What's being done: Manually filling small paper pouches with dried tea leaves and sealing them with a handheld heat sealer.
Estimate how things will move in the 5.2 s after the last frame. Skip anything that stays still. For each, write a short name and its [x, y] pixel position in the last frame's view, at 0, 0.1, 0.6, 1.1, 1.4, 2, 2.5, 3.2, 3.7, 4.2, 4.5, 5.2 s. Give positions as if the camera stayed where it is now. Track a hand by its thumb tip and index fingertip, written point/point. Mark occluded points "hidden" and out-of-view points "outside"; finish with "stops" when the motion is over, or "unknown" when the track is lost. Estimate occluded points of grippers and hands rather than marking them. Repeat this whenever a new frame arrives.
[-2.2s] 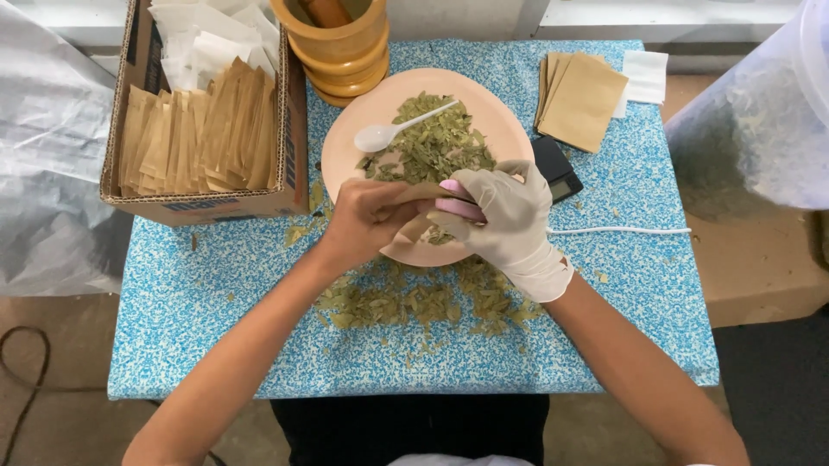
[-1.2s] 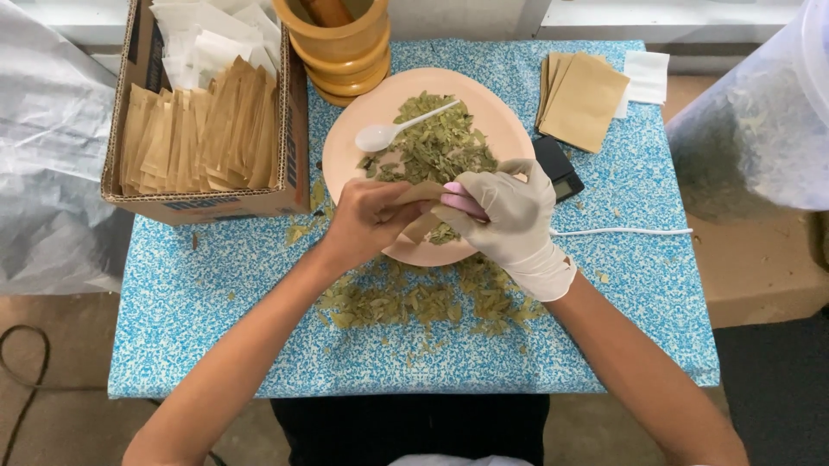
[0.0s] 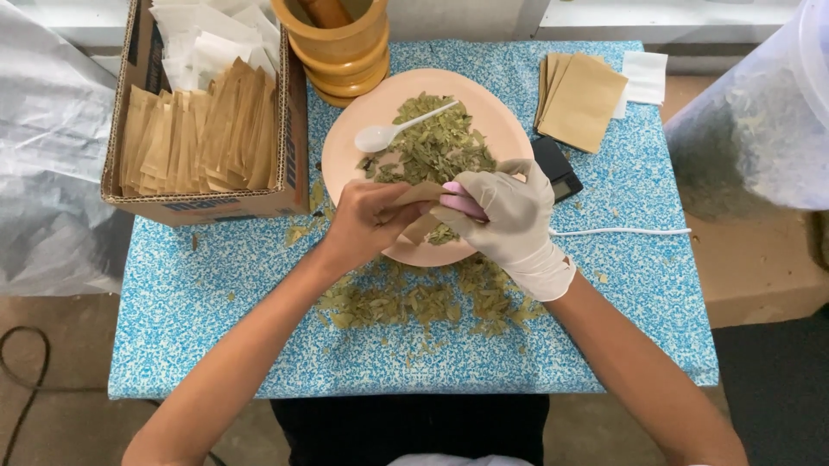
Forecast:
pink handheld heat sealer: [466, 203] [467, 203] [467, 203] [467, 203] [468, 203] [468, 202] [470, 205] [470, 202] [470, 203] [472, 201] [488, 206] [635, 185]
left hand: [433, 198]/[428, 211] [434, 198]/[428, 211] [433, 197]/[424, 211] [436, 197]/[423, 215] [435, 197]/[415, 218] [436, 198]/[409, 222] [431, 194]/[418, 214] [432, 196]/[414, 217] [434, 195]/[402, 222] [433, 197]/[412, 222] [432, 195]/[410, 220] [423, 203]/[428, 191]
right hand: [432, 201]/[456, 189] [432, 202]/[456, 189] [433, 201]/[455, 190] [434, 201]/[458, 193] [434, 198]/[459, 198] [434, 201]/[457, 193] [434, 200]/[457, 182] [446, 195]/[463, 193] [446, 193]/[465, 197] [446, 201]/[465, 183] [449, 208]/[479, 168] [592, 194]/[624, 181]

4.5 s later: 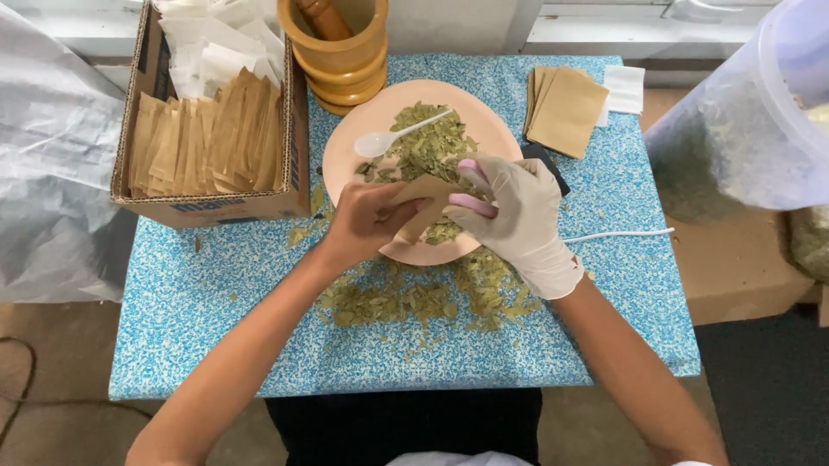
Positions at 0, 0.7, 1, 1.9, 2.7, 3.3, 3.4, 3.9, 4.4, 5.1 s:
pink handheld heat sealer: [482, 205] [616, 185] [610, 198] [626, 238] stops
brown paper pouch: [425, 203] [429, 205] [428, 205] [426, 205] [282, 133] [188, 112] [197, 120] [216, 128] [208, 125] [221, 113]
left hand: [430, 195]/[409, 219] [421, 203]/[425, 193] [428, 195]/[401, 217] [416, 204]/[433, 195] [295, 132]/[291, 134] [182, 100]/[202, 111] [187, 110]/[212, 118] [212, 129]/[226, 133] [187, 116]/[220, 129] [185, 112]/[215, 118]
right hand: [445, 208]/[473, 170] [577, 194]/[607, 182] [564, 209]/[609, 177] [444, 208]/[447, 203] [336, 210]/[344, 153] [251, 205]/[237, 115] [247, 210]/[238, 132] [259, 203]/[261, 146] stops

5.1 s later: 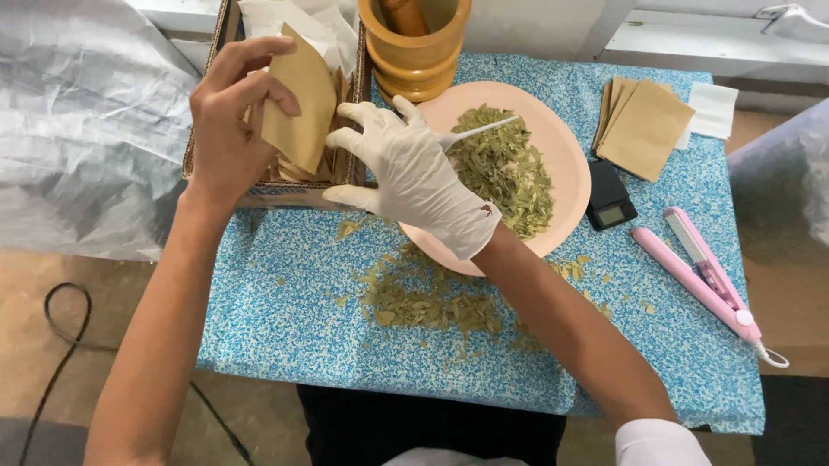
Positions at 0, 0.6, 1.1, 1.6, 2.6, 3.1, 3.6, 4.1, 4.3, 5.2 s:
brown paper pouch: [301, 104] [298, 90] [299, 100] [300, 91] [312, 99] [309, 102] [258, 84] [179, 84] [194, 93] [232, 95]
left hand: [267, 100]/[295, 108] [260, 98]/[292, 101] [277, 119]/[304, 105] [275, 84]/[304, 90] [289, 100]/[315, 97] [282, 106]/[309, 101] [235, 81]/[259, 85] [153, 79]/[175, 85] [165, 93]/[186, 97] [207, 96]/[230, 105]
right hand: [323, 193]/[331, 137] [324, 192]/[332, 132] [323, 192]/[331, 133] [322, 192]/[332, 134] [324, 194]/[331, 139] [341, 199]/[339, 131] [343, 198]/[341, 131] [222, 175]/[208, 111] [227, 173]/[226, 135] [274, 137]/[279, 121]

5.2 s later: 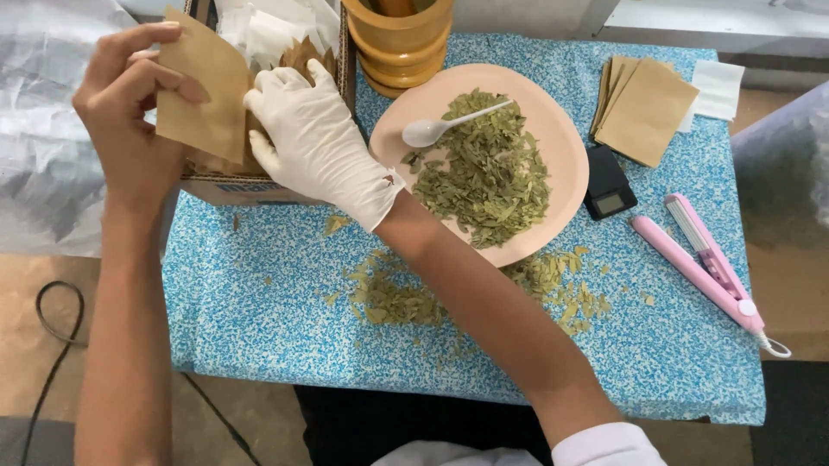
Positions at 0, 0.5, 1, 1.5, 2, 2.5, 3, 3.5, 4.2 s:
brown paper pouch: [203, 88] [223, 96] [239, 115] [251, 116] hidden hidden hidden hidden hidden
left hand: [176, 89]/[202, 99] [197, 95]/[222, 105] [205, 103]/[225, 111] [236, 110]/[243, 82] [244, 134]/[245, 75] [260, 139]/[245, 79] [298, 139]/[273, 77] [586, 188]/[607, 127] [605, 192]/[613, 147]
right hand: [254, 131]/[259, 114] [274, 120]/[255, 68] [274, 117]/[263, 74] [241, 129]/[239, 49] [231, 131]/[245, 63] [238, 130]/[249, 73] [421, 148]/[434, 80] [649, 168]/[654, 132] [627, 144]/[667, 119]

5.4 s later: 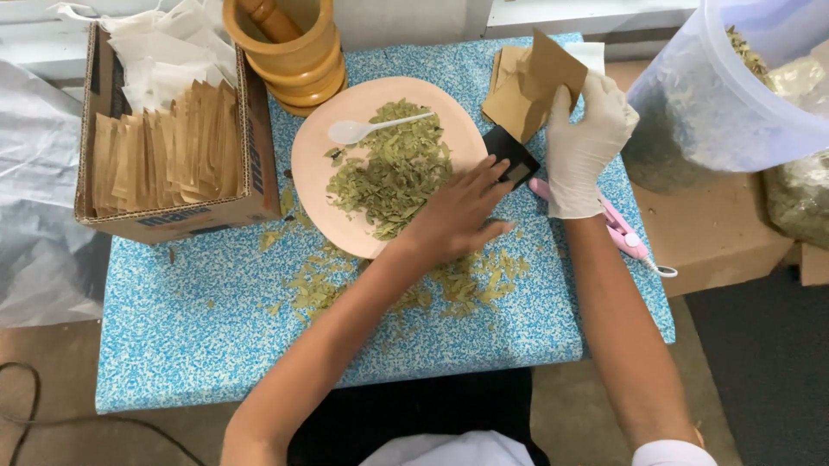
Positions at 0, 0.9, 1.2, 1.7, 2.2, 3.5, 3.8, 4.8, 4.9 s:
brown paper pouch: [554, 71] [422, 168] [407, 163] [423, 170] [421, 165] [419, 167] [419, 165] [421, 171] [423, 171]
left hand: [511, 223]/[513, 181] [400, 159]/[398, 143] [380, 149]/[380, 169] [412, 174]/[411, 167] [420, 172]/[399, 133] [421, 175]/[436, 158] [424, 177]/[438, 156] [420, 179]/[434, 160] [420, 179]/[433, 160]
right hand: [571, 88]/[571, 89] [436, 160]/[454, 180] [427, 170]/[440, 150] [425, 166]/[426, 156] [421, 164]/[432, 165] [434, 150]/[440, 170] [431, 150]/[439, 168] [442, 155]/[428, 163] [439, 154]/[430, 165]

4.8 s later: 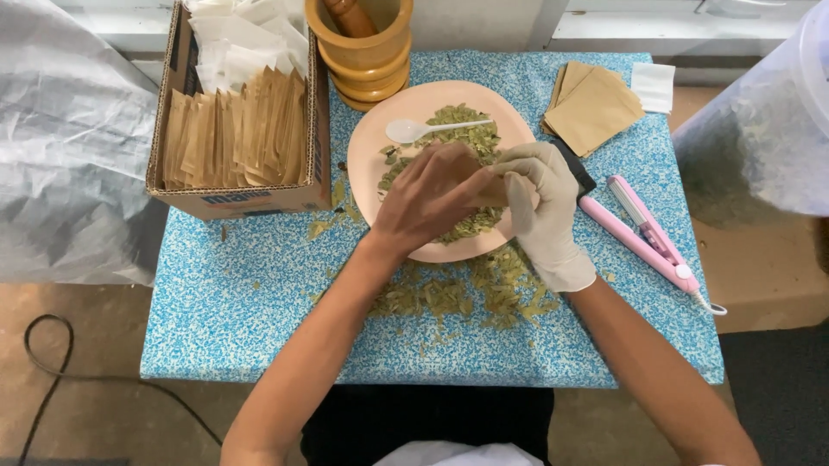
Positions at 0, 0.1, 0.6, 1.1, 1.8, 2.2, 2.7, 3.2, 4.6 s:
left hand: [479, 188]/[503, 172] [478, 188]/[502, 172] [474, 189]/[497, 170] [475, 187]/[491, 171] [475, 187]/[484, 172] [470, 183]/[482, 175] [480, 204]/[484, 163] [453, 164]/[455, 162] [474, 220]/[490, 156]
right hand: [513, 168]/[495, 174] [509, 167]/[495, 176] [504, 164]/[491, 176] [499, 160]/[490, 182] [496, 161]/[490, 183] [496, 163]/[487, 177] [501, 161]/[496, 173] [507, 154]/[500, 174] [469, 212]/[492, 153]

